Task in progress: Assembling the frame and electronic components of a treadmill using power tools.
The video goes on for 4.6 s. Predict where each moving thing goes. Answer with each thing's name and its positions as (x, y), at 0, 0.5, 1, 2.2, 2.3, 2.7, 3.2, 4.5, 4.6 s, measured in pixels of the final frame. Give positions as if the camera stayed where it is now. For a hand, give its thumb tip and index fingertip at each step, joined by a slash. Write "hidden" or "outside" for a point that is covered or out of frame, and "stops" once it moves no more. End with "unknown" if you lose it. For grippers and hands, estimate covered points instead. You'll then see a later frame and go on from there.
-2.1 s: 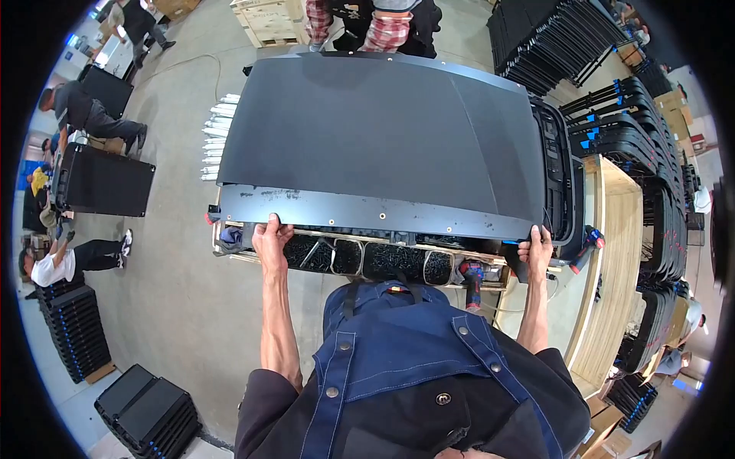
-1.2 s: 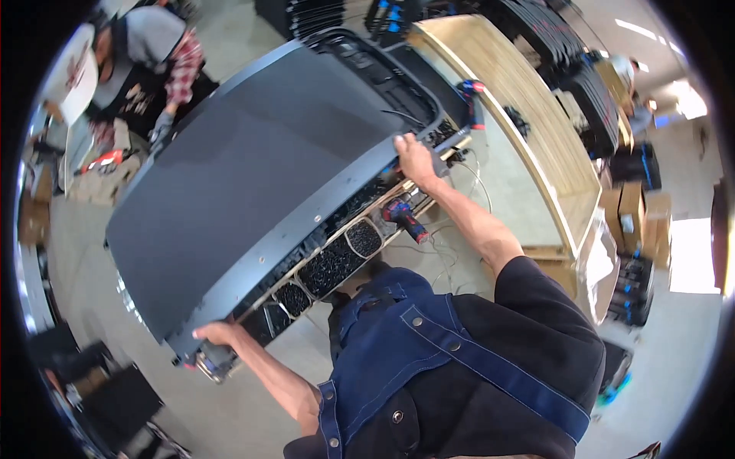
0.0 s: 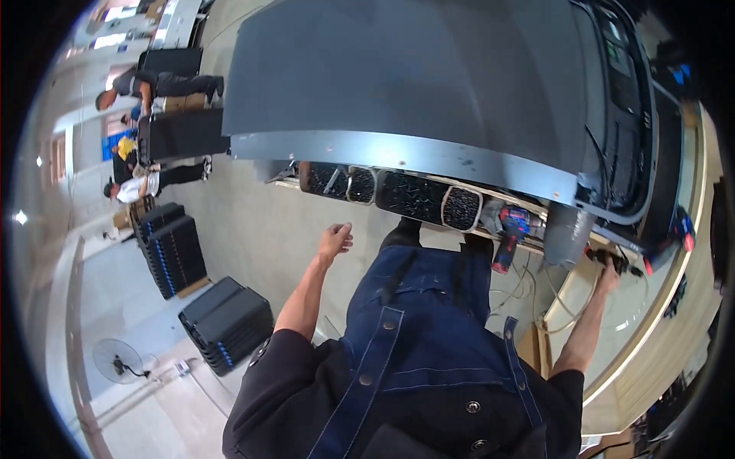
black pneumatic screwdriver: (614, 262) (597, 371) (455, 333) (372, 210) (393, 204) (320, 182) (265, 131) (276, 145) (276, 145)
flat silver wrench: (332, 180) (332, 180) (332, 180) (332, 180) (332, 180) (332, 180) (332, 180) (329, 256) (329, 257)
left hand: (349, 223)/(349, 228) (335, 175)/(331, 172) (340, 179)/(337, 168) (336, 214)/(346, 205) (343, 215)/(347, 206) (346, 161)/(365, 158) (303, 152)/(325, 152) (318, 219)/(332, 217) (316, 218)/(333, 218)
right hand: (604, 258)/(606, 264) (616, 392)/(617, 379) (471, 336)/(477, 324) (392, 188)/(419, 148) (412, 180)/(435, 147) (331, 169)/(353, 118) (289, 150)/(275, 129) (369, 188)/(371, 186) (366, 188)/(368, 186)

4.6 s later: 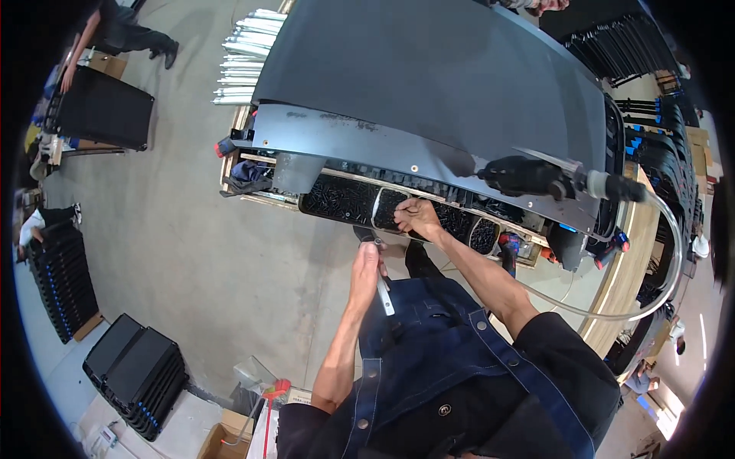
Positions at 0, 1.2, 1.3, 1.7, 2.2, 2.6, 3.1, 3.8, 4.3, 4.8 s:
black pneumatic screwdriver: (535, 178) (535, 178) (535, 178) (546, 160) (540, 167) (528, 170) (527, 158) (584, 189) (603, 331) (564, 262)
flat silver wrench: (384, 294) (476, 300) (452, 292) (442, 228) (439, 213) (445, 218) (442, 215) (342, 195) (354, 198) (354, 198)
left hand: (373, 247)/(383, 246) (480, 259)/(470, 250) (465, 239)/(456, 238) (453, 176)/(457, 181) (460, 172)/(461, 170) (460, 176)/(460, 170) (455, 180)/(457, 179) (391, 186)/(392, 183) (403, 157)/(412, 155) (412, 239)/(412, 245)
right hand: (397, 213)/(397, 210) (489, 269)/(494, 262) (489, 252)/(494, 238) (497, 177)/(514, 119) (503, 176)/(520, 143) (499, 179)/(516, 153) (502, 175)/(518, 125) (581, 179)/(601, 156) (602, 315)/(600, 320) (555, 259)/(560, 261)

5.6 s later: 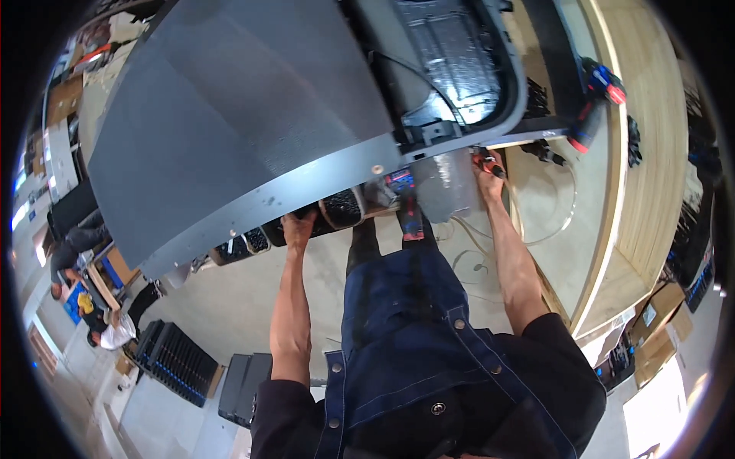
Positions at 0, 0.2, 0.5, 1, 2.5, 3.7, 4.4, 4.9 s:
orange pneumatic screwdriver: (488, 163) (508, 167) (535, 205) (548, 344) (382, 340) (534, 271) (386, 196) (399, 183)
left hand: (310, 208)/(295, 205) (315, 212)/(308, 207) (299, 217)/(300, 211) (311, 206)/(302, 198) (296, 263)/(311, 254) (387, 190)/(402, 196) (381, 217)/(397, 209) (359, 232)/(375, 230)
right hand: (470, 162)/(487, 149) (491, 164)/(499, 153) (524, 203)/(534, 196) (571, 350)/(567, 326) (363, 343)/(387, 301) (523, 263)/(565, 209) (318, 221)/(304, 174) (336, 203)/(329, 163)

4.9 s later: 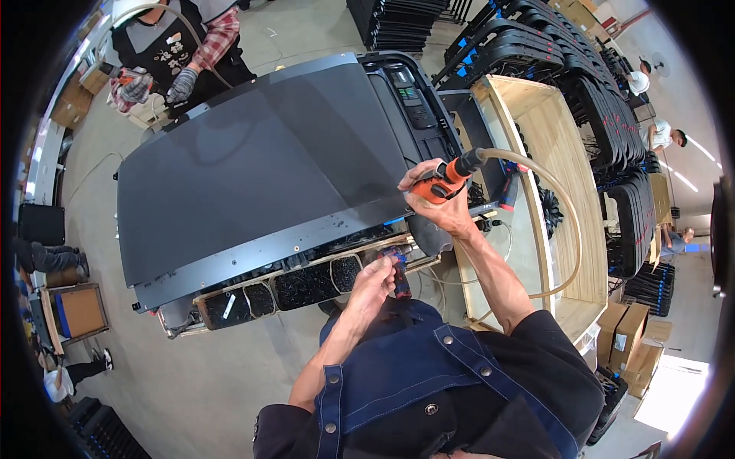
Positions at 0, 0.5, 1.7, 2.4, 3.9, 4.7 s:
orange pneumatic screwdriver: (439, 184) (458, 211) (298, 240) (295, 254) (178, 286) (156, 297)
left hand: (386, 259)/(394, 261) (359, 260)/(362, 253) (315, 278)/(325, 272) (265, 291)/(276, 283) (225, 314)/(235, 306) (174, 326)/(183, 317)
right hand: (409, 199)/(413, 176) (444, 215)/(447, 181) (272, 251)/(267, 226) (273, 258)/(278, 221) (175, 289)/(164, 275) (151, 298)/(148, 265)

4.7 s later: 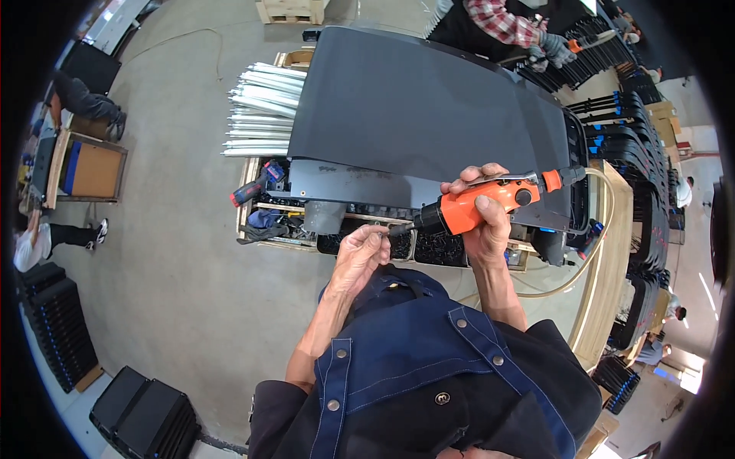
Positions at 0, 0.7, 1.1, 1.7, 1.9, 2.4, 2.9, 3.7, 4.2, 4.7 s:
orange pneumatic screwdriver: (482, 203) (347, 181) (309, 167) (307, 173) (430, 212) (567, 297) (527, 257) hidden hidden hidden
steel roller with black pulley: hidden hidden hidden hidden hidden hidden hidden (560, 289) (558, 297) (598, 285)
left hand: (373, 235)/(384, 230) (306, 190)/(324, 186) (330, 228)/(345, 236) (333, 234)/(346, 243) (348, 240)/(359, 248) (433, 243)/(435, 252) (470, 264)/(471, 268) (594, 293)/(593, 292) (585, 286)/(585, 284) (614, 274)/(609, 269)
right hand: (479, 200)/(484, 167) (317, 187)/(332, 152) (281, 182)/(283, 152) (292, 187)/(290, 150) (401, 211)/(428, 188) (569, 287)/(569, 292) (521, 251)/(524, 247) (563, 301)/(560, 300) (555, 297)/(552, 300) (591, 307)/(589, 309)

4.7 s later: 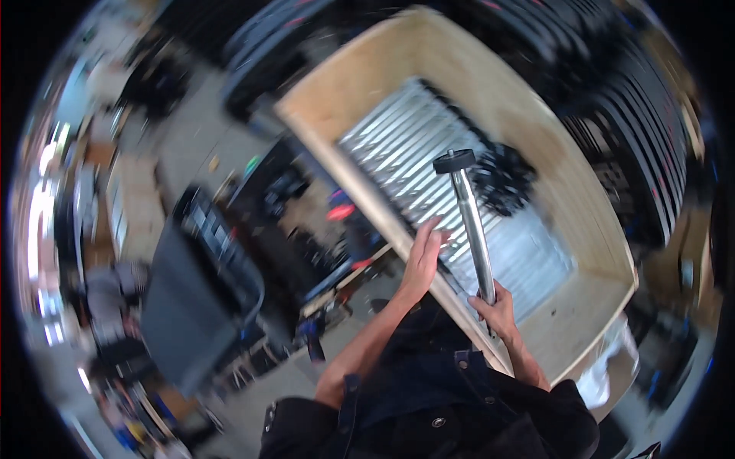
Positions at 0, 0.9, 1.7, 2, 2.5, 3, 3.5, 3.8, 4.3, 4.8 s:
steel roller with black pulley: (473, 235) (263, 349) (285, 328) (284, 342) (220, 341) (166, 214) (156, 234) (218, 332) (224, 329) (243, 317)
black rubber drive belt: hidden (302, 180) (259, 318) (258, 344) (215, 281) (179, 161) (149, 227) (154, 236) (160, 228) (182, 207)
treadmill deck with black running belt: (189, 310) (189, 310) (189, 310) (189, 310) (189, 310) (201, 313) (208, 311) stops
left hand: (431, 236)/(436, 220) (258, 344)/(264, 337) (280, 327)/(276, 305) (280, 341)/(272, 323) (216, 283)/(216, 273) (172, 235)/(166, 234) (162, 269)/(154, 268) (231, 339)/(233, 338) (238, 336)/(241, 337) (248, 324)/(245, 326)
right hand: (469, 297)/(478, 297) (303, 187)/(311, 185) (261, 304)/(268, 303) (276, 352)/(275, 343) (228, 297)/(209, 264) (172, 172)/(193, 171) (150, 236)/(167, 221) (150, 239)/(163, 231) (156, 225)/(173, 212) (183, 197)/(193, 196)

